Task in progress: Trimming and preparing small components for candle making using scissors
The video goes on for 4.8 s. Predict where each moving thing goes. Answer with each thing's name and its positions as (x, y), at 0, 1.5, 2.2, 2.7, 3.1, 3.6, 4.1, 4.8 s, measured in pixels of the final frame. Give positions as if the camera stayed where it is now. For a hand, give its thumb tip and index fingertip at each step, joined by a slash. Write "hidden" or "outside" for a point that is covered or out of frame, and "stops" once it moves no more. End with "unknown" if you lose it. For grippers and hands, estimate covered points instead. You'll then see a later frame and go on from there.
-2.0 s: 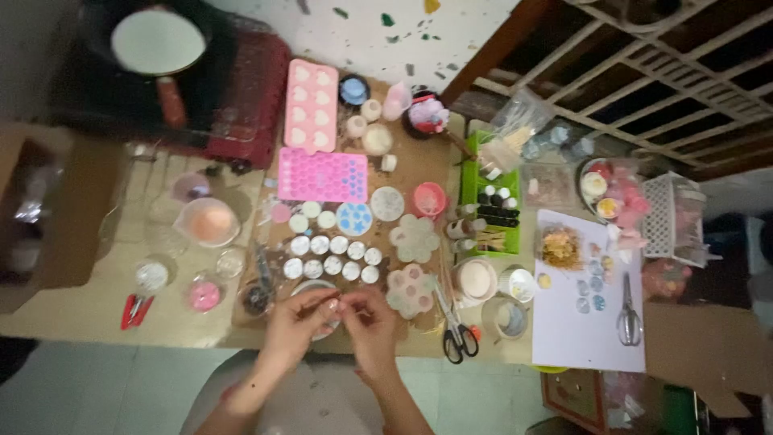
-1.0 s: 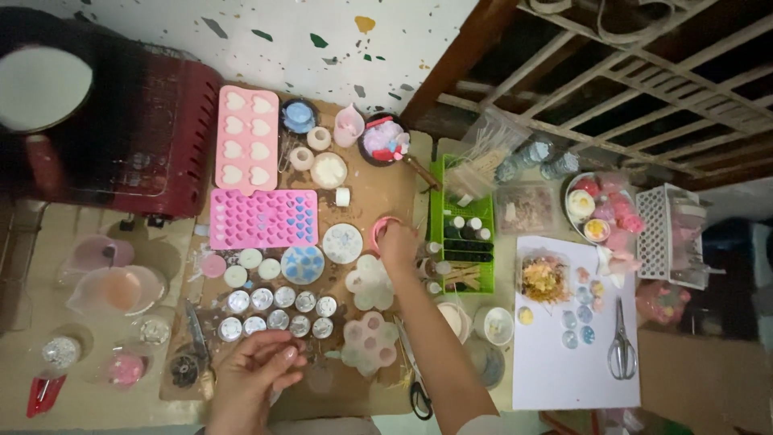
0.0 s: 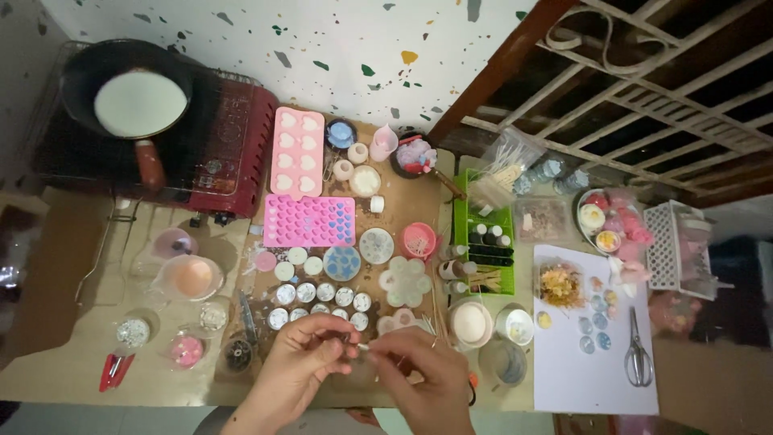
small metal wick tab: (347, 340) (333, 411) (323, 426) (328, 427) (330, 426) (328, 426) (334, 427) (335, 422)
short white candle wick: (364, 347) (337, 408) (326, 425) (330, 424) (330, 421) (329, 423) (335, 424) (337, 419)
left hand: (341, 347)/(347, 328) (325, 426)/(328, 403) (309, 434)/(314, 429) outside outside outside/(316, 433) outside (324, 423)/(335, 410)
right hand: (373, 363)/(373, 352) (340, 421)/(361, 393) outside/(349, 414) outside/(333, 419) outside/(340, 416) outside/(339, 410) (342, 434)/(344, 409) outside/(345, 424)

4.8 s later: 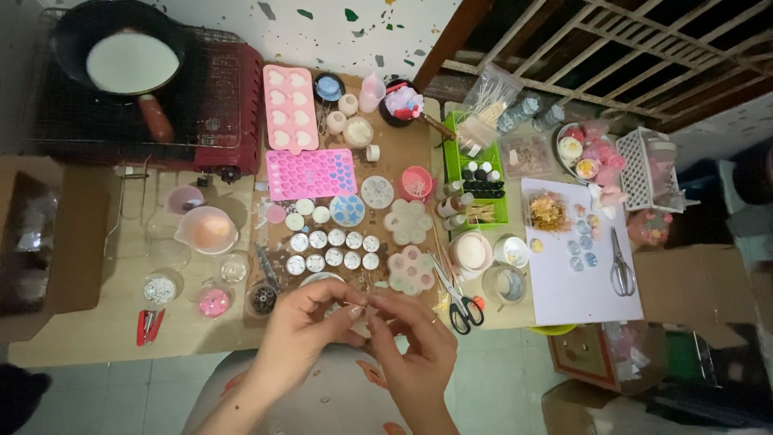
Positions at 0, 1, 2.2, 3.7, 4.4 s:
small metal wick tab: (365, 308) (367, 313) (368, 319) (388, 314) (379, 329)
short white candle wick: (366, 306) (367, 312) (370, 317) (377, 314) (377, 334)
left hand: (354, 314)/(362, 303) (361, 317)/(364, 310) (362, 328)/(363, 314) (355, 334)/(369, 290) (371, 341)/(379, 327)
right hand: (370, 323)/(375, 302) (367, 329)/(381, 292) (370, 334)/(370, 310) (387, 331)/(390, 303) (382, 332)/(366, 312)

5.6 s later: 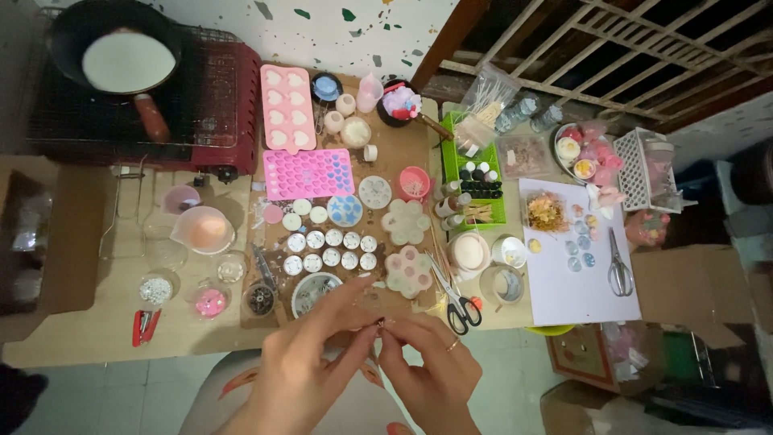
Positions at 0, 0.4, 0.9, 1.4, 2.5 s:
small metal wick tab: (379, 324) (378, 320) (384, 334) (376, 355) (391, 337)
short white candle wick: (380, 327) (376, 329) (384, 338) (376, 350) (399, 337)
left hand: (368, 336)/(364, 280) (368, 339)/(364, 279) (374, 354)/(374, 301) (365, 369)/(376, 358) (385, 341)/(387, 336)
right hand: (385, 337)/(389, 326) (382, 330)/(390, 318) (388, 347)/(395, 336) (385, 373)/(385, 366) (426, 321)/(426, 317)

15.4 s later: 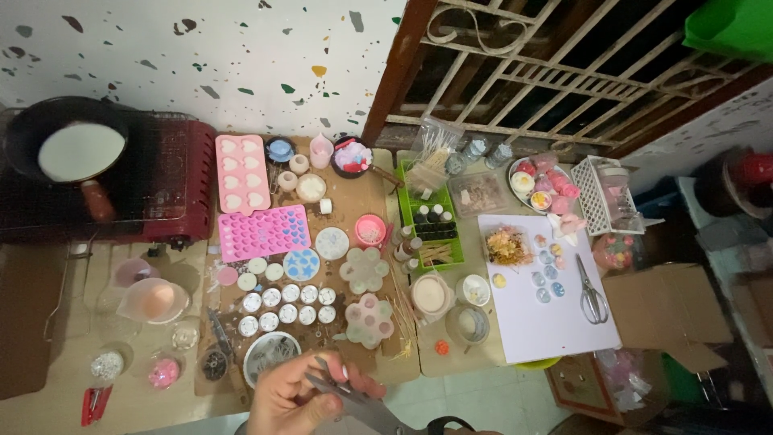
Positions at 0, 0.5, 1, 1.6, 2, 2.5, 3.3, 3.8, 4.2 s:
black-handled scissors: hidden hidden (400, 409) (422, 410) (431, 359) (413, 341) (410, 334) stops
small metal wick tab: (342, 388) (344, 385) (346, 368) (337, 329) (326, 311) (319, 319) (324, 332) hidden hidden
short white candle wick: hidden hidden hidden (338, 330) (330, 312) (324, 320) (328, 334) hidden hidden
left hand: (340, 402)/(341, 380) (343, 403)/(345, 376) (344, 387)/(354, 363) (331, 339)/(337, 320) (323, 326)/(319, 311) (318, 327)/(310, 287) (317, 350)/(321, 295) (267, 347)/(262, 309) (252, 355)/(248, 326)

